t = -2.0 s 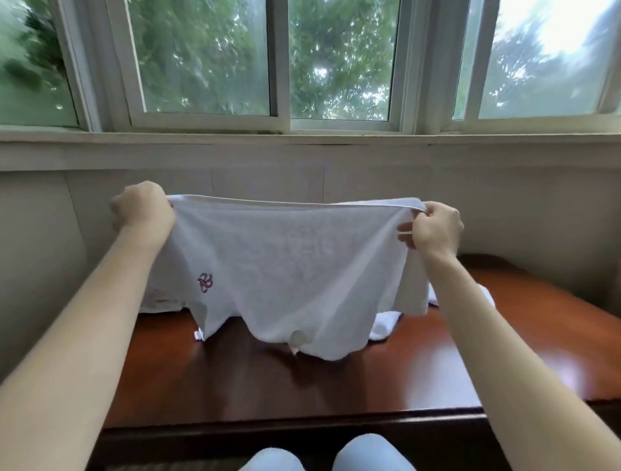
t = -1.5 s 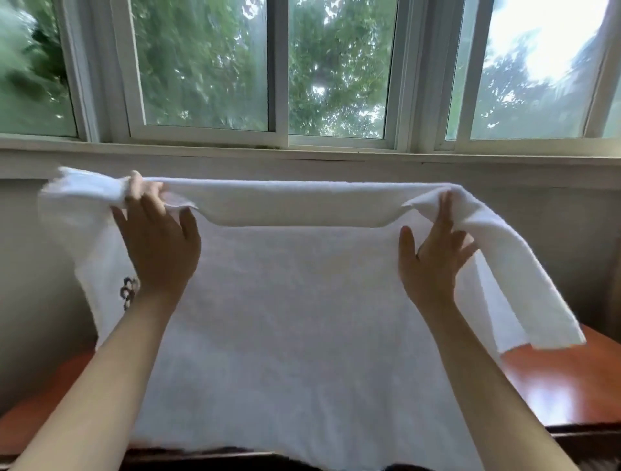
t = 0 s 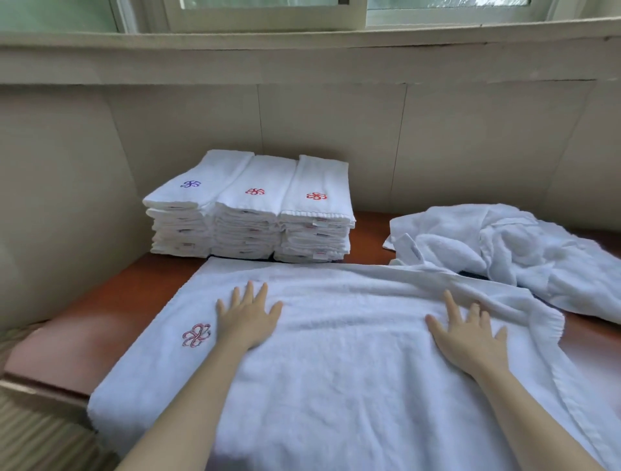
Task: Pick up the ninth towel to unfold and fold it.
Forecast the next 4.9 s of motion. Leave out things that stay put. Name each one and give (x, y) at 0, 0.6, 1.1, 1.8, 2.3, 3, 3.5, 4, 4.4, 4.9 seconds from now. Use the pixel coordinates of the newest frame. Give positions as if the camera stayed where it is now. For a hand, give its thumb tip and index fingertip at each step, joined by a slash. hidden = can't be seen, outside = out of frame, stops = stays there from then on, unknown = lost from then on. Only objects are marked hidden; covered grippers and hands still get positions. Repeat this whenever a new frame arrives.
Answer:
white towel with red flower logo: (354, 364) (356, 399) (330, 368) (302, 356) (312, 376) (327, 351) (349, 353) (345, 360) (362, 361) (365, 359)
left hand: (278, 300)/(264, 281) (273, 322)/(259, 310) (217, 285)/(227, 272) (180, 271)/(191, 263) (158, 322)/(168, 310) (479, 313)/(478, 308) (506, 377)/(514, 351) (446, 355)/(435, 325) stops
right hand: (430, 314)/(447, 292) (452, 364)/(466, 352) (442, 315)/(443, 303) (410, 287)/(412, 278) (423, 355)/(420, 323) (549, 382)/(540, 387) outside/(604, 344) (535, 340)/(558, 354) outside (608, 340)/(604, 334)

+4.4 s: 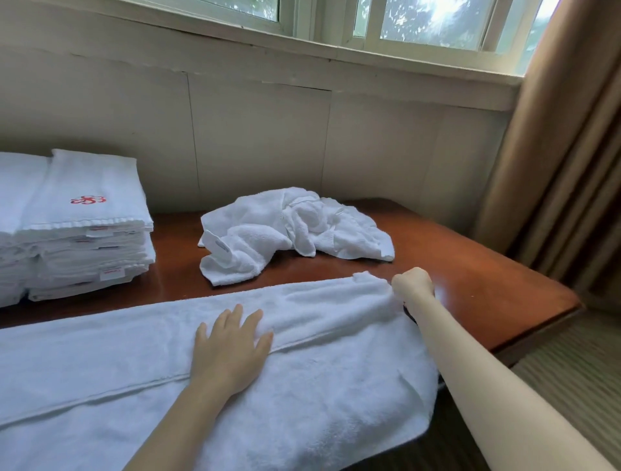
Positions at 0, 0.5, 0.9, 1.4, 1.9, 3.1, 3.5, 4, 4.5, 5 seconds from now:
white towel with red flower logo: (194, 374) (198, 370) (203, 375) (209, 379) (195, 390) (153, 380) (145, 338) (181, 328) (175, 384) (197, 398)
left hand: (268, 327)/(261, 304) (268, 326)/(261, 303) (274, 325)/(268, 301) (265, 325)/(253, 301) (65, 349)/(50, 325) outside outside outside (64, 368)/(85, 331) (243, 331)/(242, 335)
right hand: (398, 285)/(399, 282) (368, 269)/(366, 266) (388, 261)/(399, 270) (401, 290)/(398, 277) (294, 297)/(302, 283) (149, 416)/(144, 415) (172, 283)/(174, 291) (169, 287)/(195, 281) (318, 354)/(318, 351) (411, 332)/(427, 332)

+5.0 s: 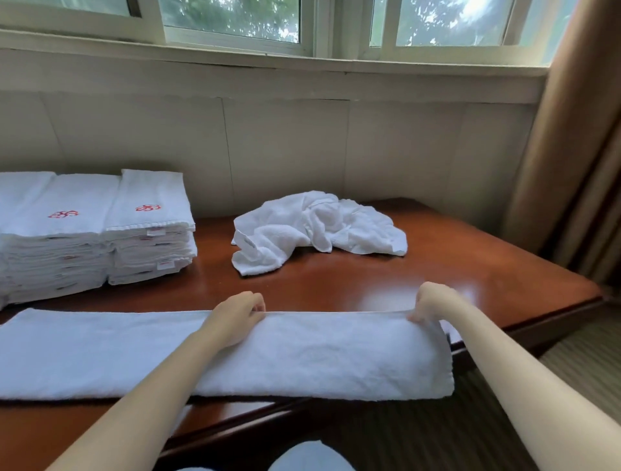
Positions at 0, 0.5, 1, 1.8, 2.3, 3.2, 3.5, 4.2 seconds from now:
white towel with red flower logo: (228, 357) (228, 341) (237, 341) (236, 334) (238, 327) (287, 319) stops
left hand: (264, 308)/(263, 312) (257, 292)/(254, 297) (194, 308)/(200, 308) (36, 319)/(24, 316) (0, 336)/outside (194, 301)/(178, 290) (242, 287)/(224, 275) (217, 298)/(193, 295)
right hand: (411, 316)/(425, 315) (399, 279)/(392, 274) (250, 301)/(242, 301) (163, 320)/(182, 317) (178, 320)/(186, 310) (270, 284)/(278, 289) (345, 268)/(352, 262) (328, 298)/(336, 293)

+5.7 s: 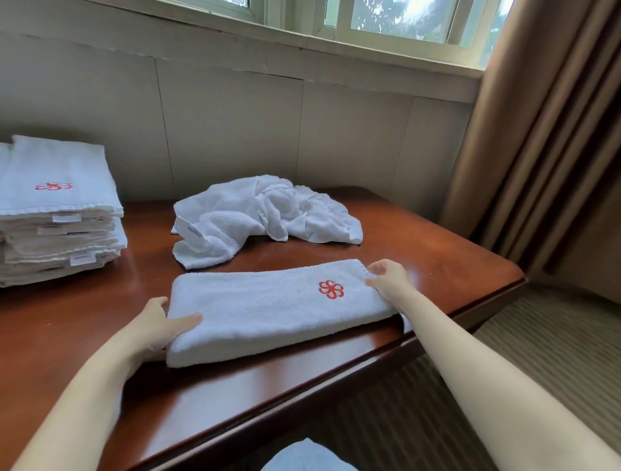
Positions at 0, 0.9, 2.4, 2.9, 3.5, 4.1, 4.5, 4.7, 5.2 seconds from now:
white towel with red flower logo: (281, 311) (277, 309) (183, 369) (111, 334) outside outside outside outside outside
left hand: (205, 315)/(168, 300) (227, 304)/(211, 282) (138, 312)/(127, 279) (32, 275)/(15, 222) outside outside outside outside outside
right hand: (366, 280)/(367, 270) (299, 281)/(299, 269) (196, 297)/(199, 281) (131, 279)/(112, 239) outside outside (2, 169)/(10, 161) outside/(16, 166) (90, 216)/(82, 216)

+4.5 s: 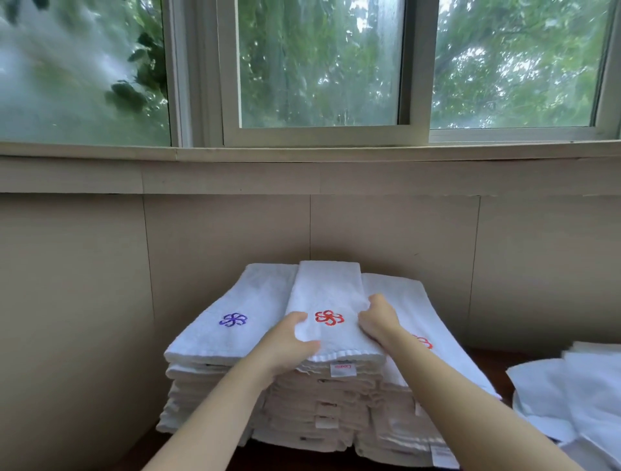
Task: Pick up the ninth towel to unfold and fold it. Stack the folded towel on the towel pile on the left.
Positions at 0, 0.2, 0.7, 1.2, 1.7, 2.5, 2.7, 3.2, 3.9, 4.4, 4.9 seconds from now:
white towel with red flower logo: (587, 408) (587, 408) (587, 408) (594, 420) outside outside outside outside outside (494, 409) (450, 422)
left hand: (319, 337)/(307, 308) (322, 347)/(316, 319) (367, 413)/(372, 364) outside outside outside outside outside (257, 313)/(297, 300) (131, 242)/(159, 184) (231, 231)/(233, 214)
right hand: (368, 313)/(369, 303) (364, 318)/(375, 310) (496, 425)/(481, 418) outside outside outside unknown

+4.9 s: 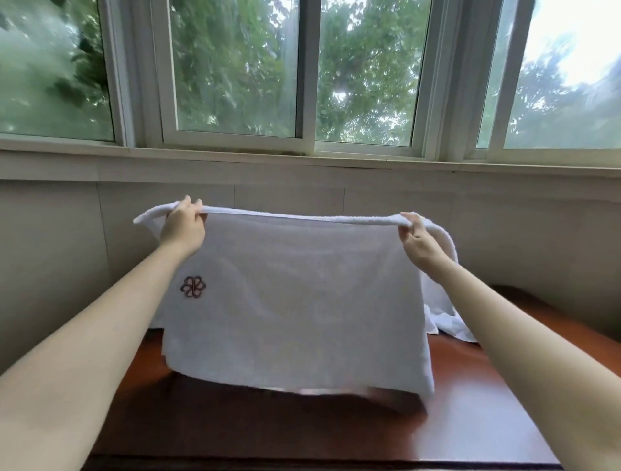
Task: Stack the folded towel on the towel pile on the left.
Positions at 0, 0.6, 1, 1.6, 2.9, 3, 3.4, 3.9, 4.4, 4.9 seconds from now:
white towel with red flower logo: (301, 301) (332, 373) (338, 380) (327, 318) (325, 402) (320, 403) (318, 406) (300, 397) (293, 377) (310, 407)
left hand: (195, 213)/(194, 206) (201, 428)/(197, 441) (206, 427)/(187, 446) (167, 215)/(155, 185) (234, 377)/(213, 360) (220, 373)/(198, 362) (175, 378)/(168, 386) (165, 345)/(156, 348) (167, 309)/(172, 305) (123, 382)/(136, 375)
right hand: (400, 224)/(400, 216) (420, 409)/(420, 417) (424, 403)/(441, 425) (501, 269)/(516, 248) (459, 323)/(463, 309) (435, 335)/(434, 324) (346, 348)/(346, 342) (348, 331)/(349, 328) (358, 299)/(359, 296) (361, 371)/(358, 366)

